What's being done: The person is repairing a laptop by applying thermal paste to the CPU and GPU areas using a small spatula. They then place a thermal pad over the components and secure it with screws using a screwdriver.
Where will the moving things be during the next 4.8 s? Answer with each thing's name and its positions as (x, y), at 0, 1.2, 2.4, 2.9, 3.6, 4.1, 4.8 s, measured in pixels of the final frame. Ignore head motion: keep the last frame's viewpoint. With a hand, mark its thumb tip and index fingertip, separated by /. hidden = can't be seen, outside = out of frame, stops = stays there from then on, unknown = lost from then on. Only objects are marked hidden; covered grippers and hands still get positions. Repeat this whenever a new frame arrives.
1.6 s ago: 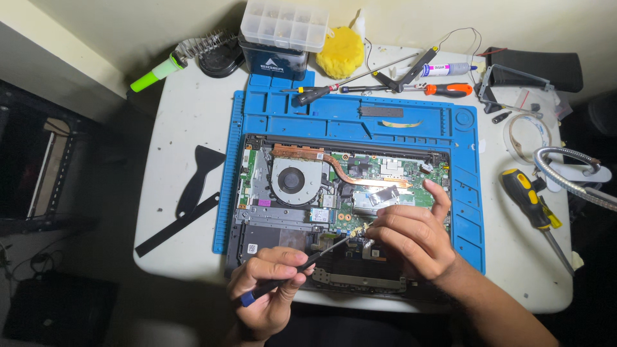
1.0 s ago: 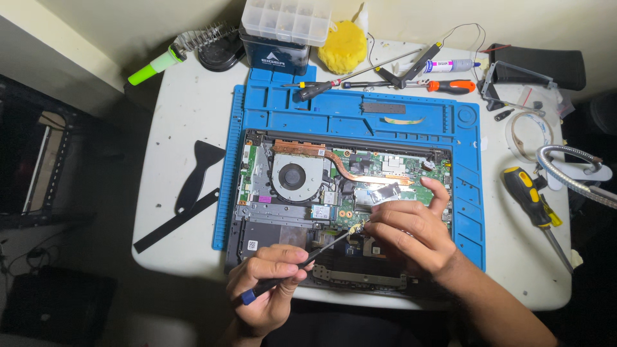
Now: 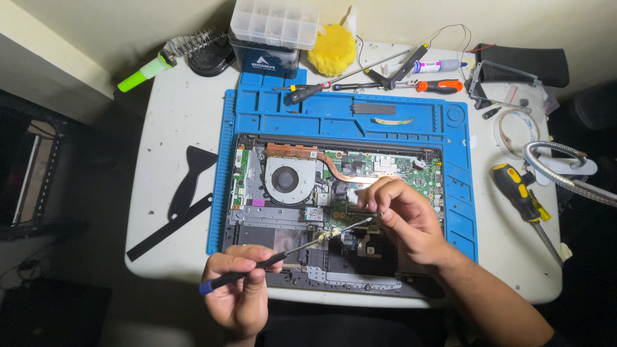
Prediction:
black precision screwdriver with blue cap: (281, 256) (278, 254) (220, 240) (232, 233) (237, 226) (258, 217) (280, 199)
tiny screw: (372, 219) (364, 211) (303, 202) (301, 215) (299, 211) hidden hidden
left hand: (259, 271)/(251, 267) (259, 266)/(252, 270) (202, 251)/(194, 248) (216, 237)/(213, 235) (226, 231)/(222, 228) (262, 223)/(269, 214) (286, 207)/(294, 193)
right hand: (382, 210)/(379, 214) (365, 210)/(361, 210) (325, 257)/(306, 214) (319, 253)/(307, 216) (321, 261)/(314, 225) (318, 266)/(323, 229) (319, 270)/(319, 225)

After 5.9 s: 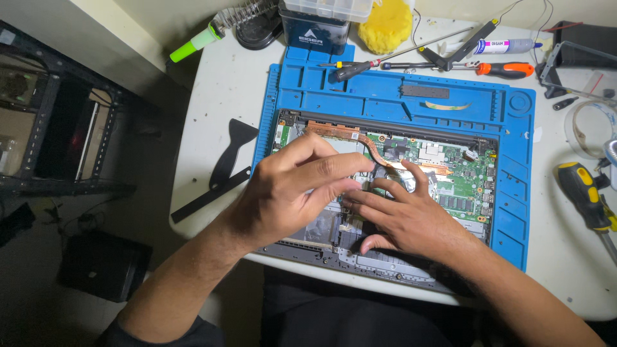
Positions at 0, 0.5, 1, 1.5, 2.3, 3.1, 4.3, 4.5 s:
black precision screwdriver with blue cap: (361, 172) (354, 175) (347, 179) (341, 177) (344, 178) (351, 185) (354, 196) (356, 204)
left hand: (355, 185)/(366, 162) (333, 177)/(373, 154) (367, 191)/(354, 174) (353, 183)/(350, 156) (336, 183)/(351, 183) (347, 187)/(341, 180) (353, 197)/(347, 187) (355, 199)/(350, 202)
right hand: (356, 251)/(356, 204) (357, 252)/(348, 202) (357, 250)/(363, 206) (358, 250)/(346, 199) (369, 215)/(366, 143) (347, 197)/(331, 175) (348, 218)/(335, 188) (351, 214)/(343, 203)

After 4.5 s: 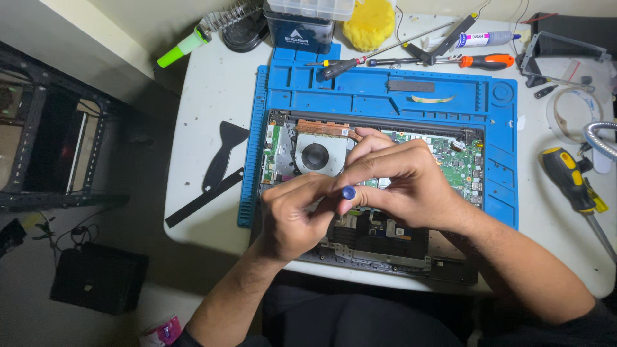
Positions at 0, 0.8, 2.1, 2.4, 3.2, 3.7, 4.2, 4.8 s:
black precision screwdriver with blue cap: (347, 193) (347, 190) (221, 147) (235, 151) (241, 153) stops
gray thermal pad: hidden hidden (409, 173) (411, 173) (400, 234) (373, 232) (371, 244) (379, 249)
left hand: (347, 191)/(343, 195) (344, 196)/(341, 195) (220, 158)/(204, 167) (231, 167)/(216, 167) (387, 243)/(389, 232) (366, 242)/(353, 218) (370, 248)/(367, 231) (373, 246)/(377, 238)
right hand: (344, 206)/(336, 195) (341, 202)/(335, 191) (423, 177)/(420, 169) (429, 179)/(425, 173) (392, 238)/(399, 227) (376, 249)/(385, 217) (369, 254)/(373, 230) (376, 257)/(377, 233)

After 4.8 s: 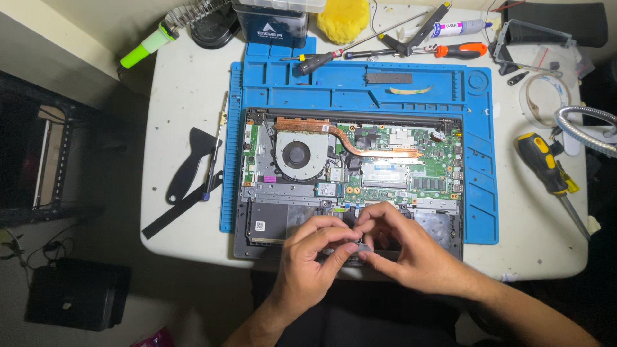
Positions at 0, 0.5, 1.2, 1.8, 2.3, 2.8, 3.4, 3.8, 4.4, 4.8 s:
gray thermal pad: (362, 246) (353, 240) (340, 217) (330, 189) (327, 189) stops
left hand: (355, 243)/(358, 235) (346, 249)/(342, 240) (331, 213)/(328, 206) (317, 189)/(318, 182) (314, 187)/(307, 181) (308, 187)/(302, 183) (313, 193)/(308, 183) stops
right hand: (359, 254)/(359, 229) (361, 242)/(369, 222) (353, 221)/(357, 188) (345, 193)/(350, 159) stops

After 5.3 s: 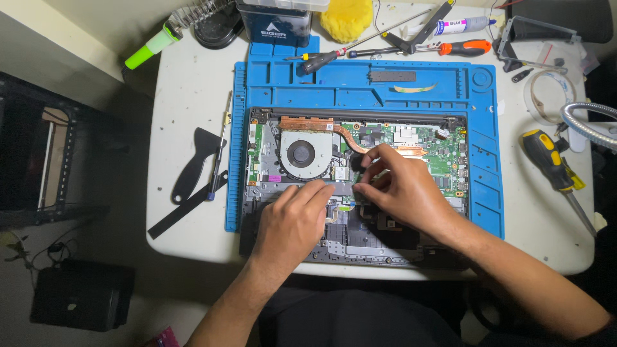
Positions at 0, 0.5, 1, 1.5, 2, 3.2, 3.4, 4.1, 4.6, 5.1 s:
black precision screwdriver with blue cap: (220, 155) (220, 155) (220, 155) (215, 153) (216, 155) (217, 208) (247, 216) (347, 230) (351, 232) (357, 242)
gray thermal pad: (341, 189) (338, 189) (337, 188) (331, 189) (327, 190) (335, 189) stops
left hand: (319, 201)/(334, 191) (315, 206)/(331, 198) (313, 216)/(334, 194) (218, 164)/(212, 157) (218, 167)/(214, 159) (178, 213)/(181, 216) (205, 221)/(208, 224) (319, 233)/(313, 230) (324, 239)/(314, 236) (341, 259)/(324, 249)
right hand: (362, 193)/(363, 166) (361, 234)/(345, 195) (354, 236)/(346, 194) (343, 243)/(327, 195) (338, 242)/(322, 192) (354, 223)/(342, 188) (406, 206)/(404, 195) (425, 227)/(430, 217) (423, 227)/(429, 210) (419, 234)/(407, 229)

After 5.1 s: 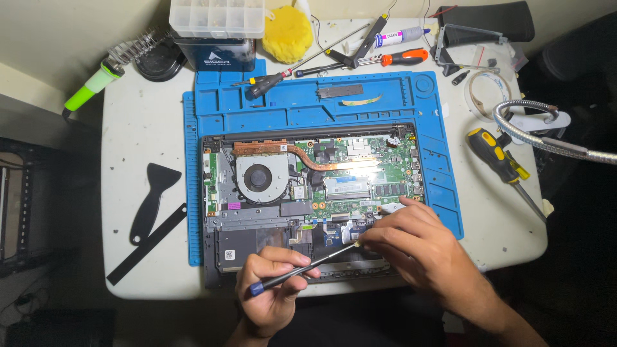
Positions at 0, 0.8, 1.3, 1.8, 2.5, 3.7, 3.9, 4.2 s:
black precision screwdriver with blue cap: (313, 264) (328, 269) (329, 265) (333, 260) (313, 261) (339, 194) (365, 172) (405, 148)
tiny screw: hidden hidden hidden hidden (399, 232) (425, 184) (430, 186) (448, 171)
left hand: (298, 284)/(284, 274) (322, 293)/(303, 280) (324, 286)/(306, 277) (327, 282)/(311, 276) (279, 284)/(272, 275) (309, 198)/(298, 191) (348, 162)/(339, 161) (407, 141)/(394, 141)
right hand: (373, 247)/(363, 244) (377, 254)/(368, 246) (388, 250)/(369, 245) (383, 243)/(370, 240) (401, 230)/(400, 233) (435, 202)/(429, 197) (420, 207)/(423, 190) (411, 207)/(415, 180)

